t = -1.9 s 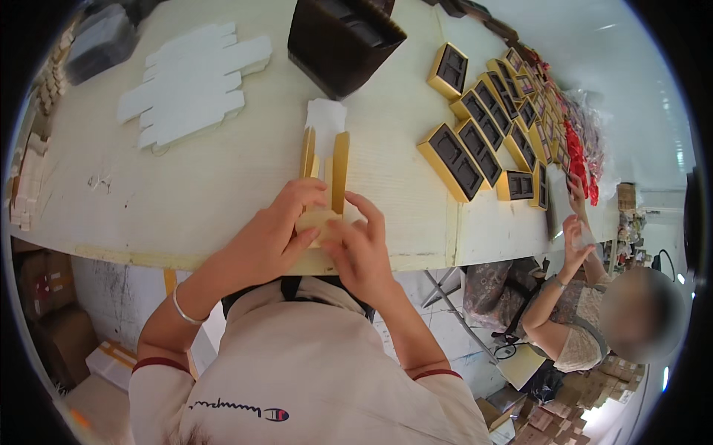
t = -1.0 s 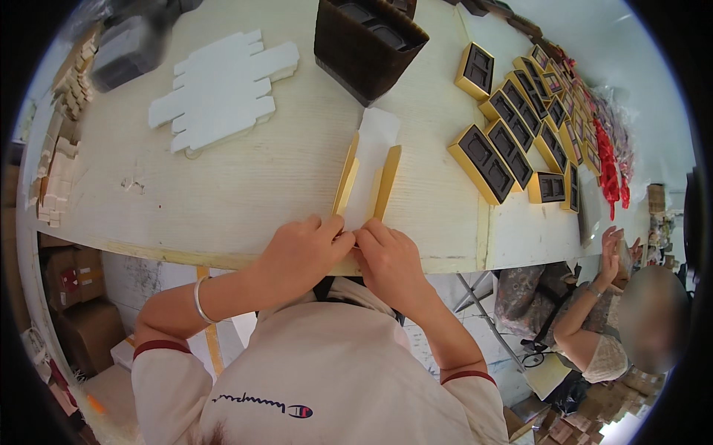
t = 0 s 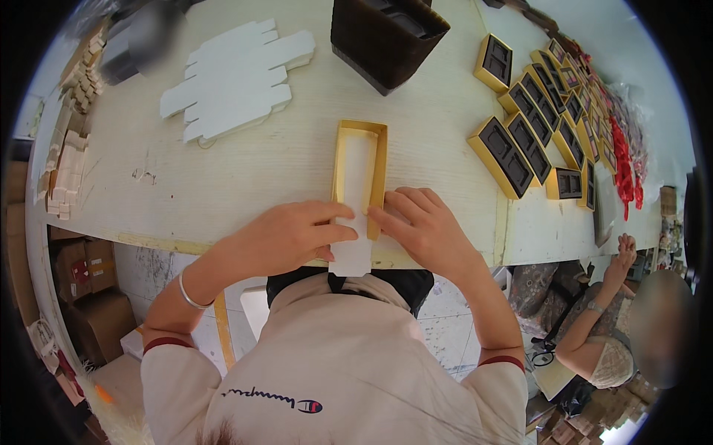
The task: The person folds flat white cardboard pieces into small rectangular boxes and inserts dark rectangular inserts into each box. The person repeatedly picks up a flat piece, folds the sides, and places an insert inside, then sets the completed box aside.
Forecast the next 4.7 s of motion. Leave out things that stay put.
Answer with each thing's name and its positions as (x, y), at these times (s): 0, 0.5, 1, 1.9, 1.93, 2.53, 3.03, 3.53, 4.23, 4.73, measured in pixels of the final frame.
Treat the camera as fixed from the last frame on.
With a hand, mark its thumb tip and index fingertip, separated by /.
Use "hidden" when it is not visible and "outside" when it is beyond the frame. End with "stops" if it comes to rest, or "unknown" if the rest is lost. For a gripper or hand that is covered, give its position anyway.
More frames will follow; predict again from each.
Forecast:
gold and white cardboard box: (359, 184) (353, 182) (350, 181) (356, 212) (356, 212) (357, 210) (357, 209) (360, 193) (374, 174) (361, 209)
dark brown plastic insert: (398, 13) (398, 13) (398, 13) (398, 13) (398, 13) (398, 13) (398, 13) (378, 2) (375, 216) (361, 191)
left hand: (329, 251)/(336, 238) (346, 231)/(348, 219) (351, 228)/(349, 226) (351, 256)/(353, 232) (350, 256)/(352, 235) (339, 267)/(340, 260) (329, 222)/(369, 182) (339, 218)/(325, 151) (336, 239)/(363, 182) (337, 214)/(351, 168)
right hand: (394, 230)/(370, 211) (369, 225)/(373, 216) (380, 261)/(362, 220) (364, 252)/(366, 242) (364, 254)/(364, 244) (372, 266)/(364, 261) (384, 256)/(373, 247) (398, 44)/(414, 47) (432, 176)/(424, 181) (396, 213)/(397, 194)

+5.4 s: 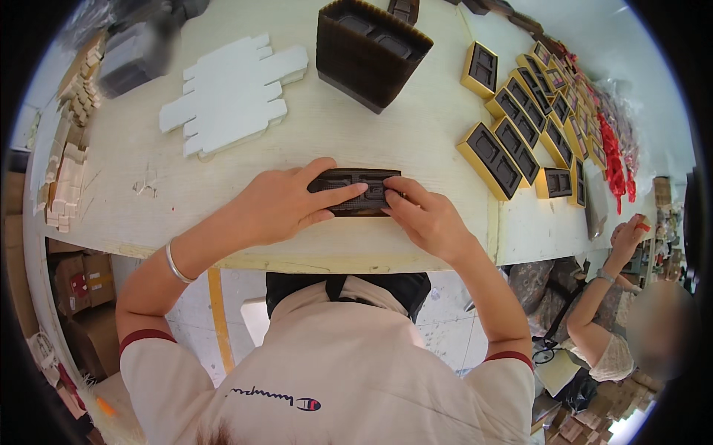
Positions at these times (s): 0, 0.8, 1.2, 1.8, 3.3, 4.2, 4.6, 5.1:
gold and white cardboard box: (354, 206) (458, 167) (487, 115) stops
dark brown plastic insert: (354, 191) (466, 160) (494, 108) stops
gold and white cardboard box: (233, 95) (233, 95) (232, 91) (280, 143) (367, 208) (356, 218) (363, 225) (344, 216)
gold box with dark insert: (490, 161) (496, 140) (512, 97) stops
gold box with dark insert: (516, 150) (516, 150) (522, 83) stops
left hand: (320, 225)/(355, 191) (259, 180)/(262, 133) (236, 149)/(231, 116) (247, 216)/(256, 211) (338, 218)/(338, 207) (352, 188)/(364, 183) (354, 197)/(362, 201) (323, 241)/(319, 230)
right hand: (389, 216)/(386, 198) (459, 188)/(480, 170) (487, 135)/(512, 117) (371, 249)/(376, 226) (357, 263)/(352, 244) (362, 251)/(358, 234) (358, 260)/(353, 244) (369, 230)/(362, 216)

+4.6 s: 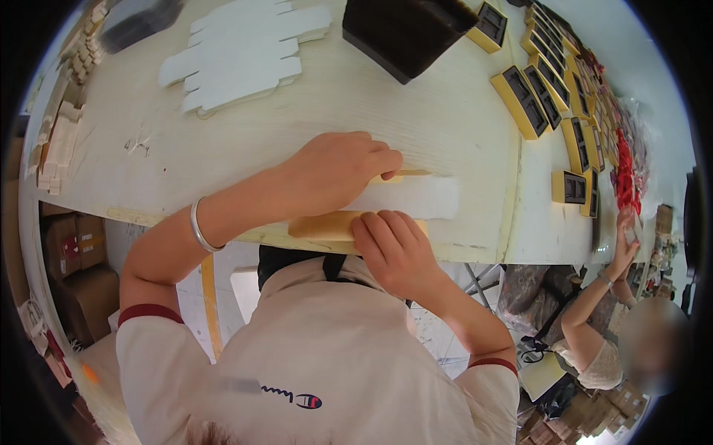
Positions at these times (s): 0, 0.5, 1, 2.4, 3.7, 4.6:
gold and white cardboard box: (377, 202) (357, 191) (391, 183) (378, 175) (390, 176) (354, 192)
left hand: (368, 170)/(377, 176) (330, 215)/(326, 203) (334, 223)/(353, 215) (360, 247)/(368, 232) (334, 230)/(345, 227) (328, 207)/(348, 194)
right hand: (365, 239)/(361, 222) (380, 208)/(375, 192) (399, 239)/(393, 222) (378, 245)/(379, 231) (383, 245)/(378, 234) (398, 202)/(398, 187)

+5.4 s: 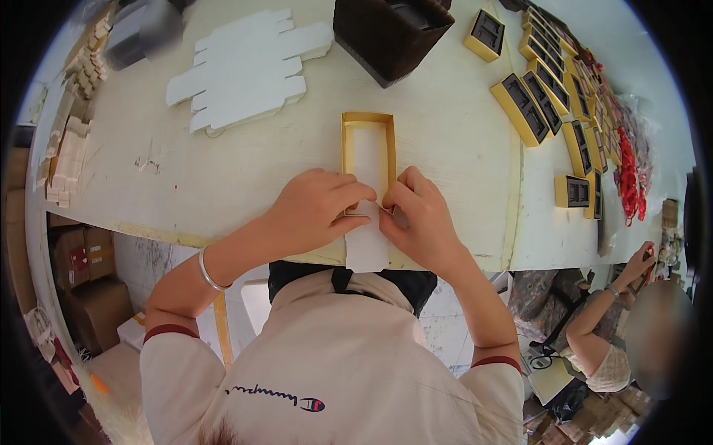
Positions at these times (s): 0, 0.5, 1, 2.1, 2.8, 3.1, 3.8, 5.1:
gold and white cardboard box: (368, 167) (370, 163) (375, 193) (374, 187) (372, 188) (357, 189) (360, 189) (327, 196)
dark brown plastic insert: (407, 11) (407, 11) (407, 11) (407, 11) (407, 11) (407, 11) (407, 11) (413, 189)
left hand: (364, 220)/(360, 211) (365, 217)/(360, 213) (357, 250)/(357, 237) (343, 239)/(364, 224) (341, 242)/(351, 237) (340, 247)/(349, 241) (339, 245)/(343, 237) (339, 229)/(350, 132)
right hand: (385, 214)/(387, 207) (390, 252)/(379, 227) (379, 268)/(371, 251) (375, 252)/(371, 234) (375, 247)/(379, 235) (376, 249)/(374, 235) (382, 247)/(377, 240) (492, 149)/(482, 164)

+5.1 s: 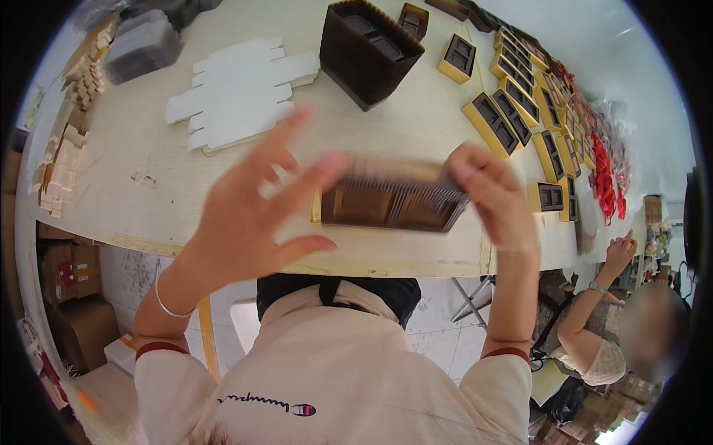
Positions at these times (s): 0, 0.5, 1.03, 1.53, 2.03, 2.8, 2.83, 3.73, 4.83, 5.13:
gold and white cardboard box: (316, 206) (316, 206) (363, 213) (355, 209) (350, 210) (471, 175) (471, 174) (477, 179) stops
dark brown plastic insert: (390, 197) (359, 206) (360, 202) (350, 200) (348, 200) (479, 168) (477, 165) (485, 172) stops
gold and white cardboard box: (241, 93) (241, 93) (241, 93) (241, 93) (241, 93) (238, 91) (239, 91) (336, 220) (352, 241) (363, 229)
left hand: (326, 238)/(336, 149) (329, 230)/(342, 184) (324, 226)/(361, 192) (313, 219)/(349, 188) (313, 232)/(351, 191) (230, 153)/(231, 118) (227, 152)/(231, 120) (324, 259)/(328, 247) (324, 223)/(322, 209) (337, 199)/(346, 193)
right hand: (457, 160)/(450, 174) (393, 230)/(398, 189) (394, 227)/(386, 196) (395, 226)/(378, 207) (376, 252)/(377, 209) (468, 193)/(479, 168) (459, 191)/(469, 165) (367, 257)/(369, 238) (353, 274)/(353, 234) (375, 273)/(375, 261)

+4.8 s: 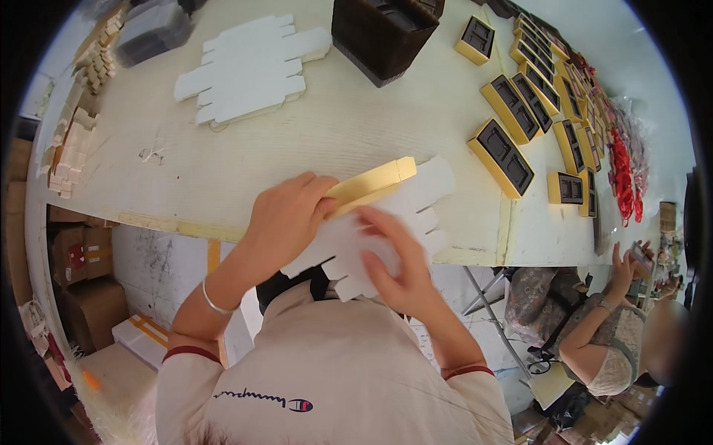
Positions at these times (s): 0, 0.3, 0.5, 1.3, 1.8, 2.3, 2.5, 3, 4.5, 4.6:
gold and white cardboard box: (362, 222) (373, 209) (375, 202) (367, 216) (373, 195) (378, 190) (374, 187) (362, 191) (375, 193) (375, 192)
left hand: (333, 202)/(331, 187) (348, 177)/(357, 171) (349, 175)/(358, 169) (350, 202)/(370, 193) (353, 231)/(366, 215) (358, 249)/(364, 232) (364, 245)/(366, 237) (359, 260)/(363, 252) (338, 257)/(351, 249) (337, 257)/(347, 251)
right hand: (361, 257)/(362, 213) (385, 258)/(385, 244) (380, 226)/(386, 213) (388, 228)/(378, 221) (371, 257)/(373, 243) (376, 249)/(383, 242) (376, 250)/(376, 232) (388, 270)/(376, 248) (382, 258)/(376, 252) (383, 259)/(378, 254)

